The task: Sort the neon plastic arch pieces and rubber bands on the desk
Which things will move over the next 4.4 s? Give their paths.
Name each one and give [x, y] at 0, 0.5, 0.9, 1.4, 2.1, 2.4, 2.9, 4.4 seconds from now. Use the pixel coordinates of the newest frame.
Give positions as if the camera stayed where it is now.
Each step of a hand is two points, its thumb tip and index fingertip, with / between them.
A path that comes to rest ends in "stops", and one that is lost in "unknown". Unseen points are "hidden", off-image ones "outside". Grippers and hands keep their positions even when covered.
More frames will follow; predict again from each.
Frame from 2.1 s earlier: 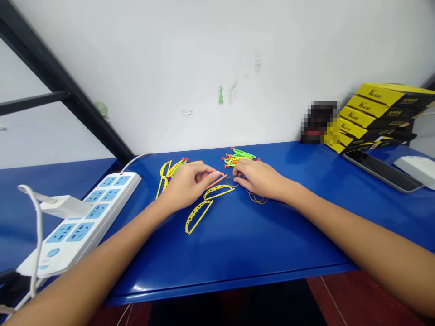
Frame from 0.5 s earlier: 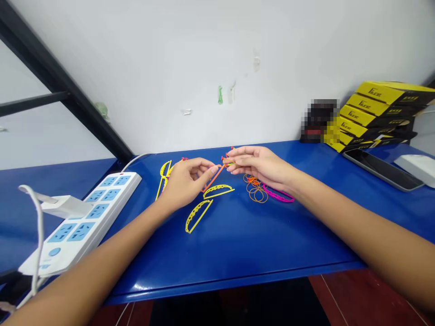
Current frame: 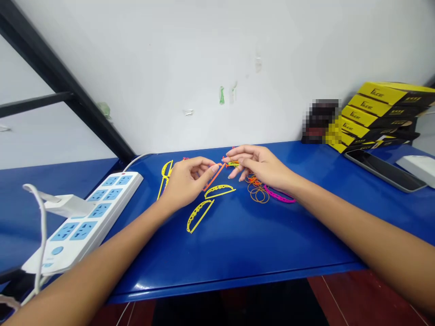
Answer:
orange plastic arch: [216, 175] [220, 170] [221, 171] [225, 168] [217, 166] stops
left hand: [223, 168]/[219, 171] [224, 172]/[223, 170] [225, 178]/[228, 170] [225, 176]/[223, 173] [224, 166]/[214, 164] stops
right hand: [231, 164]/[227, 159] [224, 175]/[217, 162] [225, 171]/[220, 163] [225, 175]/[219, 168] [222, 184]/[209, 170] [223, 182]/[212, 176] [222, 186]/[213, 174] [229, 167]/[226, 171]

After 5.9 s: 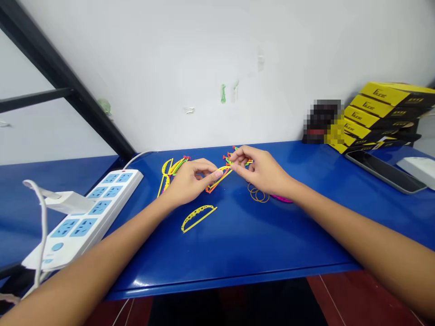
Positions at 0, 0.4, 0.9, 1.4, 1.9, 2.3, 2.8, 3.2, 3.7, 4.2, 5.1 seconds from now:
tan rubber band: hidden hidden hidden [240, 180] [232, 173] [231, 170] [233, 176] [230, 183] [229, 180] stops
left hand: [226, 173]/[223, 180] [222, 169]/[219, 177] [223, 172]/[221, 176] [224, 174]/[228, 175] [222, 168]/[225, 169] [221, 166]/[223, 167] [222, 169]/[224, 172] [224, 172]/[225, 176] [223, 170]/[223, 172] [224, 172]/[224, 174] [226, 179]/[228, 180]
right hand: [233, 166]/[232, 165] [244, 173]/[246, 174] [249, 178]/[248, 183] [227, 171]/[233, 177] [230, 164]/[235, 169] [230, 166]/[234, 169] [229, 172]/[233, 175] [228, 178]/[232, 182] [229, 175]/[231, 179] stops

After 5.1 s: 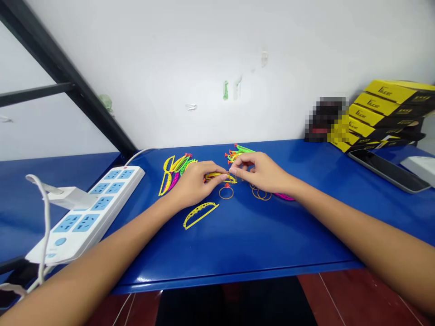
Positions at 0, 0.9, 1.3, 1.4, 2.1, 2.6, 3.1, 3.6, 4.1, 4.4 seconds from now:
right hand: [231, 171]/[233, 177] [229, 178]/[232, 183] [229, 181]/[232, 184] [230, 180]/[232, 184] [232, 187]/[231, 182] [228, 185]/[234, 184] [229, 178]/[234, 183] [228, 177]/[234, 184] [229, 173]/[241, 182] [230, 177]/[234, 183]

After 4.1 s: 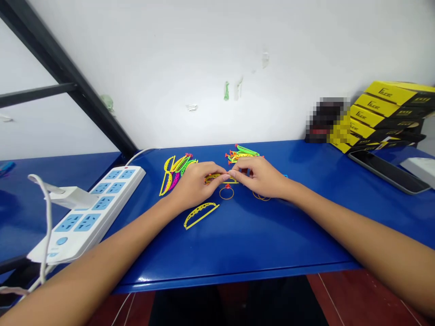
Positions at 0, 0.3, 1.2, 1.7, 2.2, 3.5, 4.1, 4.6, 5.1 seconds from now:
yellow plastic arch: [219, 177] [218, 175] [225, 173] [223, 180] [223, 183] [221, 188] [220, 186] [217, 188] [217, 190]
left hand: [228, 177]/[229, 178] [228, 175]/[228, 177] [226, 169]/[222, 171] [229, 174]/[226, 174] [229, 177]/[233, 171] [232, 178]/[234, 174] [230, 179]/[230, 182] [231, 184]/[231, 186] [231, 187]/[228, 193]
right hand: [229, 174]/[241, 183] [230, 178]/[234, 184] [231, 163]/[236, 178] [229, 170]/[243, 180] [228, 173]/[239, 183] [229, 177]/[235, 187] [228, 185]/[232, 190] [229, 190]/[231, 190] [230, 193]/[235, 194]

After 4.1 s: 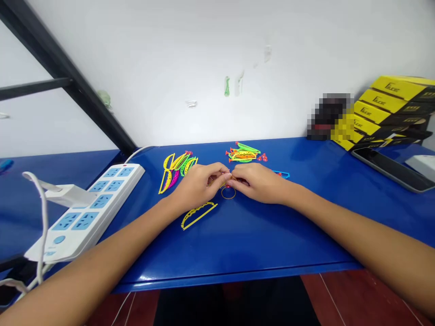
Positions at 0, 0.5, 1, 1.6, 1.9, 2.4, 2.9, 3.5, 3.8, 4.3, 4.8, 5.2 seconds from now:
yellow plastic arch: [220, 184] [217, 186] [217, 188] [217, 188] [218, 190] [218, 191] [220, 193] [221, 193] [221, 192] [219, 197] stops
left hand: [231, 176]/[231, 180] [232, 182]/[232, 184] [232, 185]/[228, 190] [230, 184]/[229, 191] [230, 183]/[230, 189] [231, 182]/[229, 189] [230, 183]/[229, 188] [230, 184]/[227, 189] [231, 185]/[227, 189] [229, 188]/[225, 188] stops
right hand: [228, 182]/[233, 188] [229, 188]/[231, 188] [230, 191]/[235, 192] [230, 190]/[235, 192] [229, 190]/[235, 190] [229, 189]/[234, 191] [229, 189]/[234, 190] [230, 190]/[235, 190] [230, 190]/[235, 190] [231, 193]/[235, 193] stops

